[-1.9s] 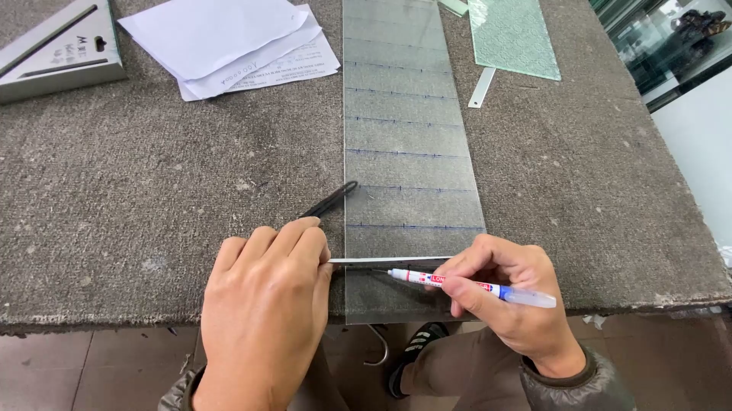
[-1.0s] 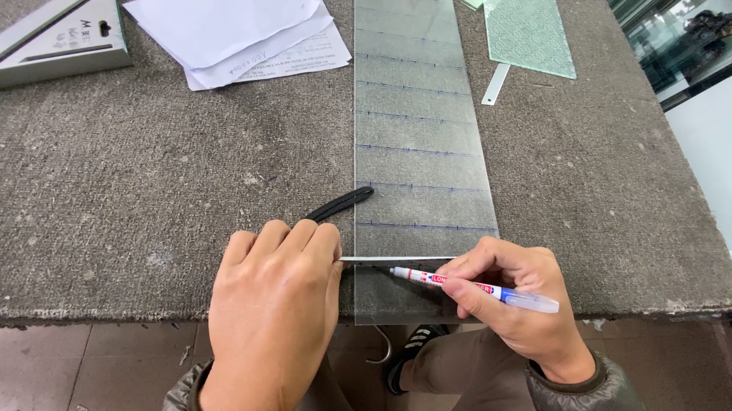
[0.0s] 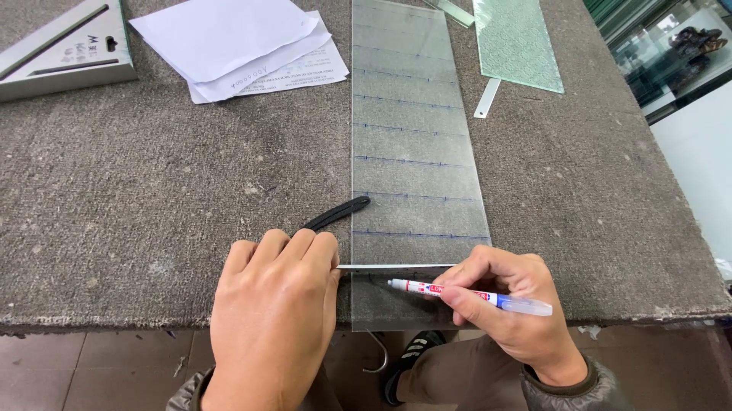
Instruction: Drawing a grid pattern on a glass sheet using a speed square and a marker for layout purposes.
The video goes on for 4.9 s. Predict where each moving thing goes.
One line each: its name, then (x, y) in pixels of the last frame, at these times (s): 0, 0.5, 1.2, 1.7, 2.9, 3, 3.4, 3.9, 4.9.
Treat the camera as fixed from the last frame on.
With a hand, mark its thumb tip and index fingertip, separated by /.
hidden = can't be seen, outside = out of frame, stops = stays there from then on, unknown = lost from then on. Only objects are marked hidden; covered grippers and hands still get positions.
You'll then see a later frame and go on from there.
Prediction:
black and orange tape measure: (305, 243) (298, 249) (150, 223) (149, 225) (135, 224) (140, 227) (98, 179) stops
white and blue marker: (469, 297) (531, 341) (712, 251) (673, 244) (525, 333) (571, 327) (614, 244) (641, 252) (647, 253)
silver speed square: (73, 50) (73, 50) (73, 50) (73, 50) (73, 50) (73, 50) (73, 50) (80, 46) (405, 284)
left hand: (328, 260)/(319, 276) (313, 249)/(316, 274) (183, 195)/(182, 207) (177, 196)/(181, 206) (181, 203)/(115, 162) (185, 217)/(134, 171) (163, 175)/(95, 113) (64, 99)/(52, 78) (378, 337)/(403, 335)
right hand: (442, 291)/(455, 300) (519, 336)/(523, 339) (715, 234)/(702, 256) (674, 225)/(665, 245) (507, 373)/(500, 373) (511, 341)/(540, 351) (564, 243)/(585, 255) (589, 246)/(611, 269) (602, 243)/(617, 265)

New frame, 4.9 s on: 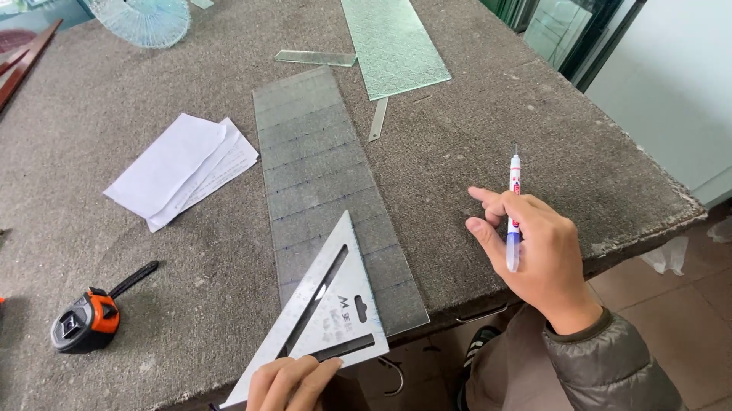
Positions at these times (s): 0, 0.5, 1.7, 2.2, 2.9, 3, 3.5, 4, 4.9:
white and blue marker: (514, 212) (515, 214) (513, 216) (525, 207) (380, 166) (385, 158) (393, 160) (392, 170) (362, 180)
silver speed square: (324, 317) (325, 305) (325, 304) (332, 305) (335, 302) (334, 301) (338, 298) stops
left hand: (313, 370)/(338, 360) (300, 353)/(337, 350) (364, 339)/(370, 308) (372, 348)/(374, 308) (378, 340)/(374, 306) (373, 332)/(373, 305) (364, 325)/(376, 303) (366, 322)/(377, 305) (367, 329)/(376, 304)
right hand: (470, 220)/(497, 232) (471, 222)/(496, 233) (472, 219)/(495, 234) (497, 204)/(491, 198) (363, 175)/(361, 186) (375, 164)/(367, 176) (377, 169)/(364, 177) (370, 189)/(371, 199) (351, 206)/(352, 201)

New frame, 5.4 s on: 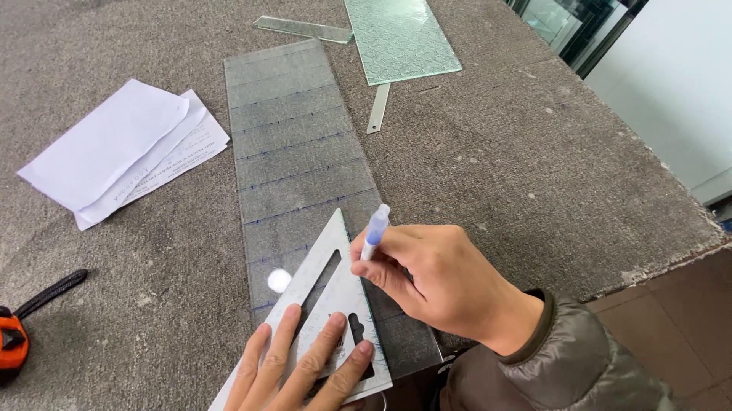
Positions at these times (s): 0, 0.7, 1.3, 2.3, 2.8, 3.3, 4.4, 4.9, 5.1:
white and blue marker: (373, 236) (383, 278) (515, 187) (524, 174) (519, 174) (528, 179) (529, 181) (417, 167) (341, 169)
silver speed square: (320, 335) (318, 334) (315, 337) (269, 304) hidden hidden (258, 361) (261, 363) (259, 367)
left hand: (379, 395)/(364, 345) (379, 395)/(366, 345) (358, 385)/(360, 348) (309, 330)/(308, 306) unknown
right hand: (359, 267)/(361, 263) (371, 314)/(377, 310) (484, 209)/(459, 226) (513, 177)/(484, 192) (507, 176)/(480, 191) (520, 181)/(489, 198) (523, 182)/(496, 202) (392, 200)/(377, 212) (320, 204)/(319, 219)

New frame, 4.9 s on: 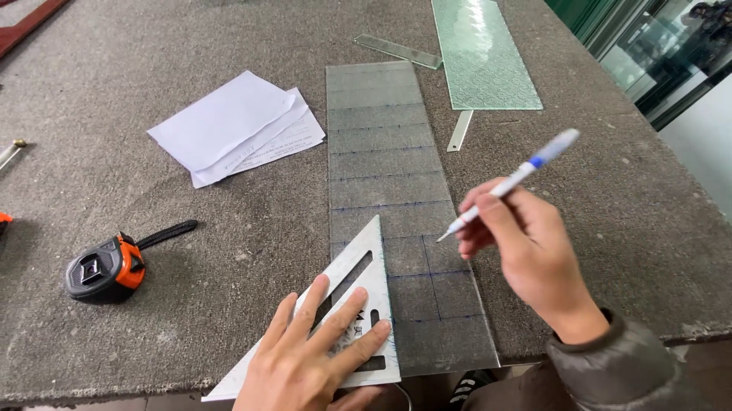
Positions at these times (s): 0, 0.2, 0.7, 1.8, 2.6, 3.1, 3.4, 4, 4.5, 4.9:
white and blue marker: (511, 182) (442, 171) (429, 175) (397, 187) (397, 188) (392, 207) (397, 240) (398, 271) (536, 199) (544, 197)
silver speed square: (332, 328) (329, 331) (327, 331) (328, 332) (328, 332) (328, 332) (328, 332) (327, 332) (309, 334) (293, 333)
left hand: (383, 388)/(384, 328) (380, 389)/(383, 328) (380, 389)/(381, 328) (378, 389)/(381, 330) (375, 390)/(381, 331) (378, 393)/(380, 331) (378, 392)/(378, 331) (370, 392)/(378, 335) (351, 392)/(362, 333) (319, 399)/(344, 331)
right hand: (482, 206)/(462, 215) (420, 197)/(411, 211) (406, 201)/(402, 213) (382, 211)/(385, 221) (382, 211)/(383, 222) (379, 230)/(380, 233) (382, 271)/(384, 271) (384, 306)/(385, 304) (508, 211)/(488, 229) (520, 204)/(500, 224)

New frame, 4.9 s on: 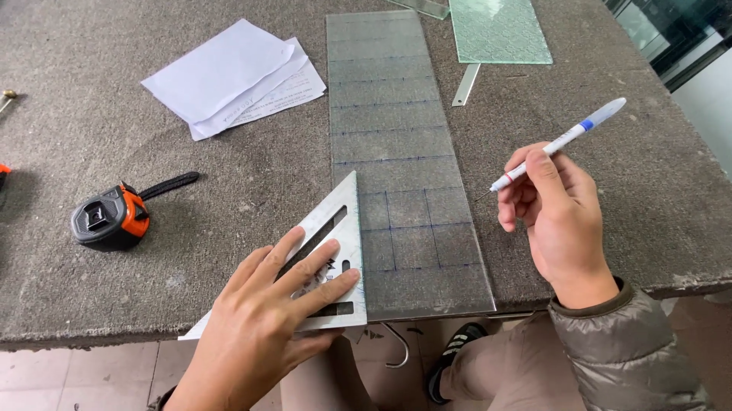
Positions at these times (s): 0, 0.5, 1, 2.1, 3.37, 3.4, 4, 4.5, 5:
white and blue marker: (556, 145) (548, 145) (544, 145) (544, 146) (383, 129) (378, 130) (351, 139) (343, 142) (347, 164)
silver speed square: (304, 277) (294, 277) (292, 276) (294, 277) (290, 279) stops
left hand: (329, 339)/(354, 275) (316, 342)/(341, 276) (317, 343)/(340, 277) (320, 338)/(341, 276) (315, 350)/(337, 278) (315, 349)/(337, 279) (315, 346)/(336, 278) (317, 343)/(336, 279) (316, 339)/(337, 279)
right hand: (531, 152)/(509, 174) (520, 153)/(500, 177) (517, 155)/(498, 176) (516, 156)/(498, 176) (358, 158)/(357, 172) (355, 159)/(355, 171) (334, 165)/(338, 174) (330, 170)/(337, 177) (334, 192)/(338, 197)

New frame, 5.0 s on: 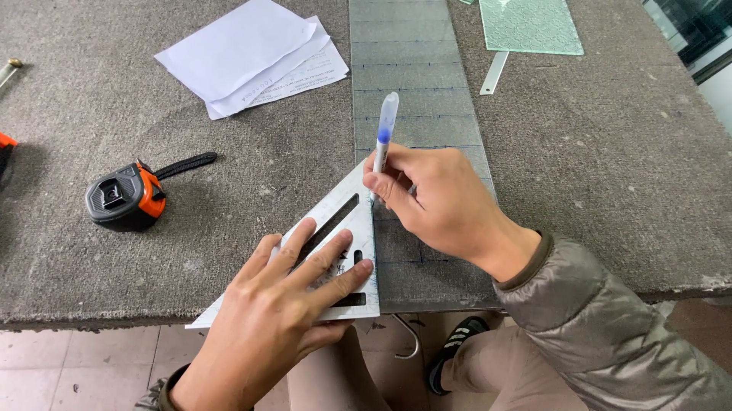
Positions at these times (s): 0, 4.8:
white and blue marker: (382, 146) (720, 368)
silver speed square: (315, 267) (243, 293)
right hand: (368, 175)/(370, 181) (670, 343)/(628, 339)

